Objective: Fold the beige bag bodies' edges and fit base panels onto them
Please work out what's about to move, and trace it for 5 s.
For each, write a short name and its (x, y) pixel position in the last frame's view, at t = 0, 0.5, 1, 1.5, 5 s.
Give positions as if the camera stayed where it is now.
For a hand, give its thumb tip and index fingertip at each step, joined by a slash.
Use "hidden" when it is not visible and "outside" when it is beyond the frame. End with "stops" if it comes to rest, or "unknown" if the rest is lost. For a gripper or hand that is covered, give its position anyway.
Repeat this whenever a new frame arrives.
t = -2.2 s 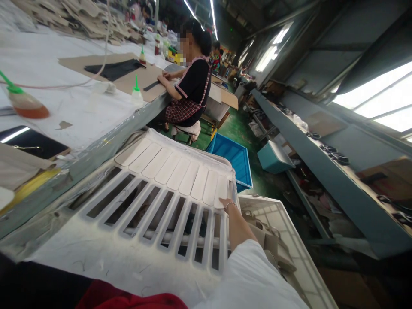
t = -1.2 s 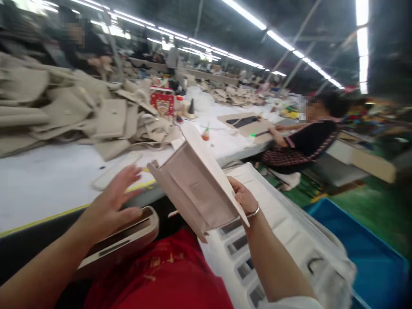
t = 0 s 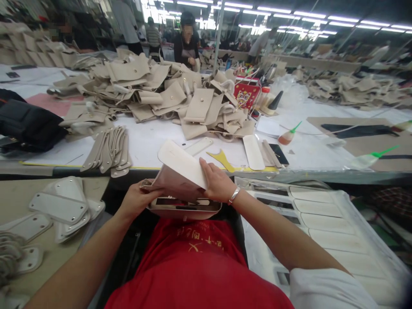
beige bag lining with white base panel: (180, 174) (171, 189) (173, 201) (172, 198) (184, 203)
beige bag body with handle: (185, 209) (181, 211) (180, 214) (171, 212) (184, 201)
left hand: (166, 191)/(163, 186) (139, 188)/(143, 184) (158, 194)/(153, 181) (186, 224)/(184, 213) (157, 196)/(152, 206)
right hand: (199, 191)/(200, 159) (191, 205)/(184, 177) (192, 215)/(182, 192) (192, 208)/(189, 184) (223, 188)/(221, 198)

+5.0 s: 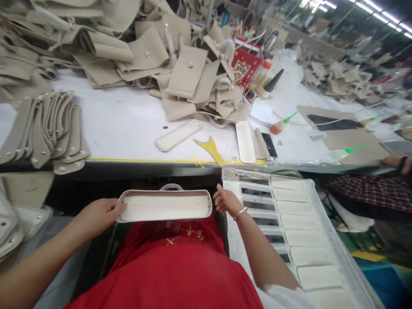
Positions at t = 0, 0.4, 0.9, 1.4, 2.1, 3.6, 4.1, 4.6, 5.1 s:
beige bag lining with white base panel: (165, 207) (166, 205) (168, 207) (168, 206) (168, 204) (158, 206) (156, 205) (164, 206) (164, 209)
left hand: (126, 204)/(120, 215) (124, 200)/(121, 211) (121, 201)/(115, 213) (122, 203)/(116, 215) (120, 202)/(120, 209) (190, 227)/(198, 211) (190, 235)/(198, 210) (119, 200)/(112, 206) (133, 206)/(134, 194)
right hand: (212, 188)/(208, 199) (205, 204)/(207, 213) (205, 204)/(209, 214) (207, 208)/(209, 212) unknown

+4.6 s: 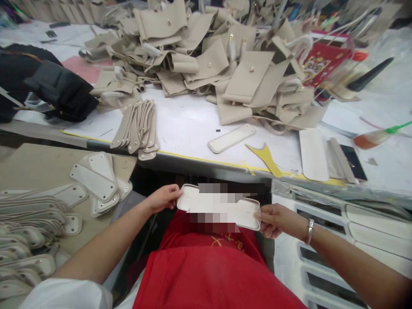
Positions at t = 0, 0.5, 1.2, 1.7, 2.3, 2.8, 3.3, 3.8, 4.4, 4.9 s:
beige bag lining with white base panel: (219, 206) (219, 210) (228, 217) (228, 214) (216, 208) (213, 207) (216, 207) (219, 208) (218, 207) (219, 205)
beige bag body with handle: (219, 198) (220, 198) (231, 206) (228, 205) (217, 199) (214, 198) (218, 196) (221, 199) (220, 199) (221, 196)
left hand: (183, 190)/(175, 194) (194, 199)/(193, 188) (235, 205)/(239, 205) (231, 204)/(236, 204) (204, 196)/(212, 198) (185, 193)/(192, 196) unknown
right hand: (252, 214)/(261, 223) (256, 214)/(259, 207) (256, 210)/(252, 210) (247, 205)/(251, 202) (220, 199)/(226, 194) (192, 194)/(198, 188) (219, 195)/(225, 192) (264, 232)/(259, 225) (252, 235)/(250, 232) (254, 226)/(261, 223)

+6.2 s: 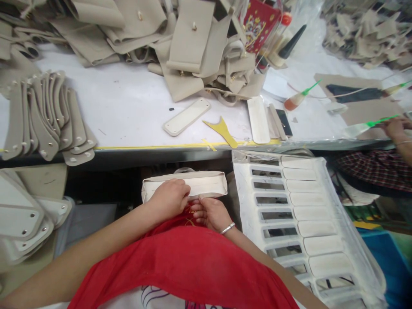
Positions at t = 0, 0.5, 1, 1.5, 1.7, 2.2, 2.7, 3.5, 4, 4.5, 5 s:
beige bag lining with white base panel: (185, 185) (184, 184) (182, 186) (184, 192) (187, 190) (185, 191) (199, 192) (197, 196) (195, 199) (190, 191) (185, 195)
beige bag body with handle: (185, 176) (184, 175) (183, 195) (186, 203) (193, 199) (187, 200) (201, 204) (198, 206) (197, 208) (190, 199) (186, 205)
yellow forked scraper tool: (221, 130) (221, 130) (221, 130) (221, 130) (221, 130) (226, 125) (226, 185) (225, 186) (225, 186) (244, 170) (239, 201)
left hand: (188, 195)/(185, 199) (182, 195)/(181, 199) (159, 195)/(157, 200) (155, 203)/(163, 188) (182, 207)/(189, 181) (214, 206)/(213, 175) (234, 163)/(229, 175) (222, 173)/(214, 183) (218, 181)/(213, 186) (225, 207)/(217, 175) (222, 199)/(222, 175)
right hand: (200, 195)/(194, 202) (187, 194)/(180, 203) (170, 196)/(164, 206) unknown

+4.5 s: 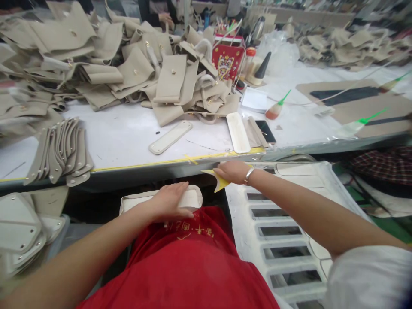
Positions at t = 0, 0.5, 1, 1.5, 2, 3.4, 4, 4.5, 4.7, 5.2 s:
beige bag lining with white base panel: (158, 201) (157, 206) (154, 205) (152, 204) (150, 204) (154, 201) (160, 204) (152, 203) (145, 203) (150, 207)
beige bag body with handle: (158, 208) (157, 215) (153, 214) (152, 213) (150, 214) (154, 194) (160, 211) (153, 214) (145, 216) (153, 220)
yellow forked scraper tool: (220, 179) (214, 210) (209, 211) (230, 201) (206, 180) (137, 182) (153, 186) (171, 190) (174, 208) (134, 242)
left hand: (191, 215)/(189, 185) (194, 208)/(194, 185) (187, 210)/(195, 183) (193, 216)/(191, 184) (194, 212)/(192, 188) (106, 203)/(124, 203) (117, 196)/(131, 193) (113, 199)/(129, 193) (113, 203)/(128, 196) (110, 206)/(125, 195)
right hand: (212, 172)/(219, 177) (207, 211)/(209, 208) (198, 206)/(200, 207) (216, 194)/(216, 194) (191, 181)/(192, 174) (103, 203)/(119, 196) (117, 196)/(132, 195) (149, 183)/(158, 188) (145, 207)/(152, 208) (114, 245)/(125, 251)

